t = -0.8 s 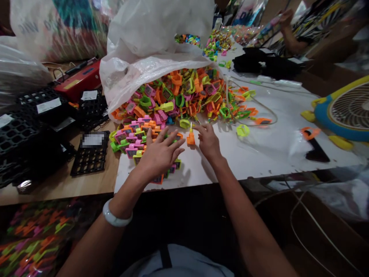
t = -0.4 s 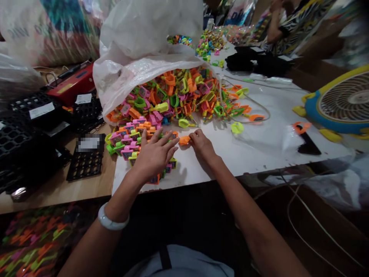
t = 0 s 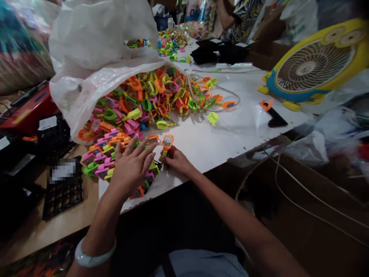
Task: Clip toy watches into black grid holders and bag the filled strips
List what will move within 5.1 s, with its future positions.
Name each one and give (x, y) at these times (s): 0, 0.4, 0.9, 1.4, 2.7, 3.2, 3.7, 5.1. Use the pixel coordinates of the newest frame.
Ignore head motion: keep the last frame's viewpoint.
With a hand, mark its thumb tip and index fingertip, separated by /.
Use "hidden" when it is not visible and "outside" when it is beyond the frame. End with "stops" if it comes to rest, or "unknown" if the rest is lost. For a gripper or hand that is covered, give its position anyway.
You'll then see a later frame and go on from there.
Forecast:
orange toy watch: (168, 142) (161, 160) (161, 160) (161, 163) (160, 177) stops
grid holder full of colorful watches: (120, 163) (121, 163) (121, 164) (119, 166) hidden hidden (128, 173) (128, 173)
clear plastic bag: (242, 123) (242, 123) (242, 123) (242, 123) (226, 130) (227, 126) (235, 118) (227, 141)
left hand: (154, 155)/(158, 144) (155, 155)/(157, 142) (159, 162)/(164, 150) (158, 158)/(160, 154) unknown
right hand: (159, 156)/(162, 153) (159, 163)/(155, 162) (159, 163)/(154, 161) (159, 166)/(155, 164) (227, 125)/(231, 128) (229, 118)/(234, 122) (236, 95)/(240, 106) (209, 160)/(209, 158)

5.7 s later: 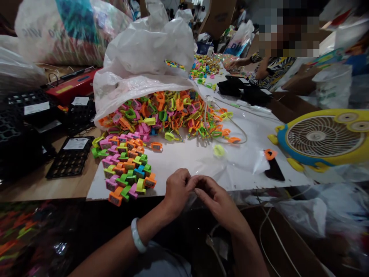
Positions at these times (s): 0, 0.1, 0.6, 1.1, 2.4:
clear plastic bag: (208, 177) (207, 178) (201, 182) (199, 192) (91, 54)
left hand: (197, 176)/(189, 186) (197, 176)/(188, 187) (198, 181)/(183, 190) (182, 177)/(188, 179) (63, 94)/(59, 80)
right hand: (194, 188)/(190, 184) (196, 184)/(195, 184) (194, 184)/(197, 189) (193, 179)/(197, 176) (126, 77)/(116, 49)

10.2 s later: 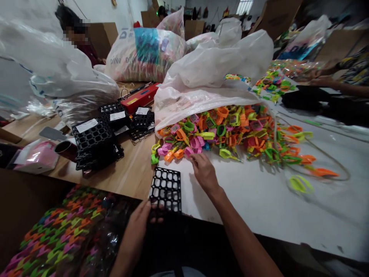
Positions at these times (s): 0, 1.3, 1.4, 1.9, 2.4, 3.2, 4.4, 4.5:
black grid holder: (165, 190) (186, 191) (186, 190) (185, 194) (184, 195) (179, 196) (181, 197) (182, 196)
yellow toy watch: (227, 154) (227, 154) (227, 154) (225, 154) (178, 158) (167, 169) stops
pink toy watch: hidden hidden hidden hidden (189, 153) (189, 153) (173, 167) (173, 167)
left hand: (150, 201)/(157, 200) (178, 188)/(178, 178) (178, 188)/(179, 179) (175, 188)/(177, 178) (176, 189)/(178, 179) (171, 195)/(173, 184) (165, 179)/(167, 176) (164, 179)/(167, 177)
right hand: (192, 159)/(188, 157) (255, 168)/(250, 163) (235, 162)/(234, 156) (218, 164)/(221, 165) (167, 166)/(170, 165) (195, 157)/(199, 159) (175, 173)/(172, 168) (191, 162)/(189, 158)

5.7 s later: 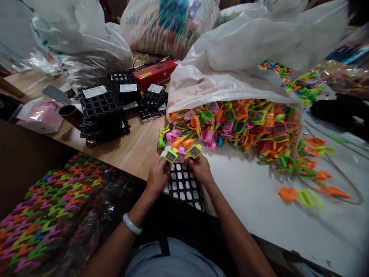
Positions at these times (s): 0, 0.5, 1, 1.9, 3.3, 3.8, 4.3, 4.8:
yellow toy watch: (171, 155) (167, 155) (166, 157) (165, 157) (161, 159) stops
pink toy watch: (181, 154) (177, 153) (175, 153) (175, 155) (171, 155) stops
yellow toy watch: (194, 152) (184, 151) (183, 151) (182, 153) (178, 154) stops
orange toy watch: (189, 143) (189, 142) (199, 147) (190, 153) (187, 154) stops
pink toy watch: hidden hidden hidden (209, 140) (199, 150) (201, 151) (191, 151) (192, 151)
left hand: (169, 164)/(171, 163) (166, 164)/(168, 164) (165, 164)/(167, 163) (165, 164)/(166, 164) (161, 166)/(162, 165) stops
right hand: (184, 157)/(185, 156) (192, 147)/(189, 142) (189, 153)/(190, 151) (213, 149)/(212, 146) (198, 162)/(194, 158) (186, 157)/(185, 159) (185, 159)/(182, 155) (212, 145)/(206, 143)

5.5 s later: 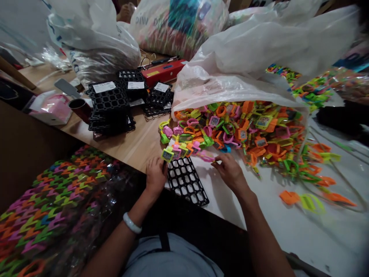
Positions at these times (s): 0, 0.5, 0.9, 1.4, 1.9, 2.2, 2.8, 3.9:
black grid holder: (186, 180) (197, 178) (196, 177) (186, 182) (187, 183) (184, 181) (185, 181) (183, 183)
yellow toy watch: (167, 155) (176, 158) (174, 158) (166, 157) (169, 154) (171, 155) (164, 152) (161, 151)
pink toy watch: (207, 158) (183, 168) (180, 167) (168, 166) (172, 165) (173, 166) (166, 164) (162, 163)
pink toy watch: hidden hidden hidden (199, 155) (195, 162) (187, 165) (175, 163) (172, 163)
green toy watch: (208, 141) (208, 141) (208, 141) (208, 141) (208, 141) (208, 141) (207, 137) (197, 167)
left hand: (166, 163)/(167, 162) (171, 165)/(172, 165) (170, 166)/(172, 166) (158, 169)/(161, 165) (172, 170)/(173, 167) (173, 170)/(173, 164) (169, 170)/(169, 165) (166, 169)/(166, 163)
right hand: (213, 162)/(215, 162) (175, 171)/(176, 169) (177, 174)/(175, 171) (204, 161)/(205, 162) (183, 172)/(186, 170) (178, 168)/(178, 169) (205, 152)/(202, 140) (179, 169)/(180, 166)

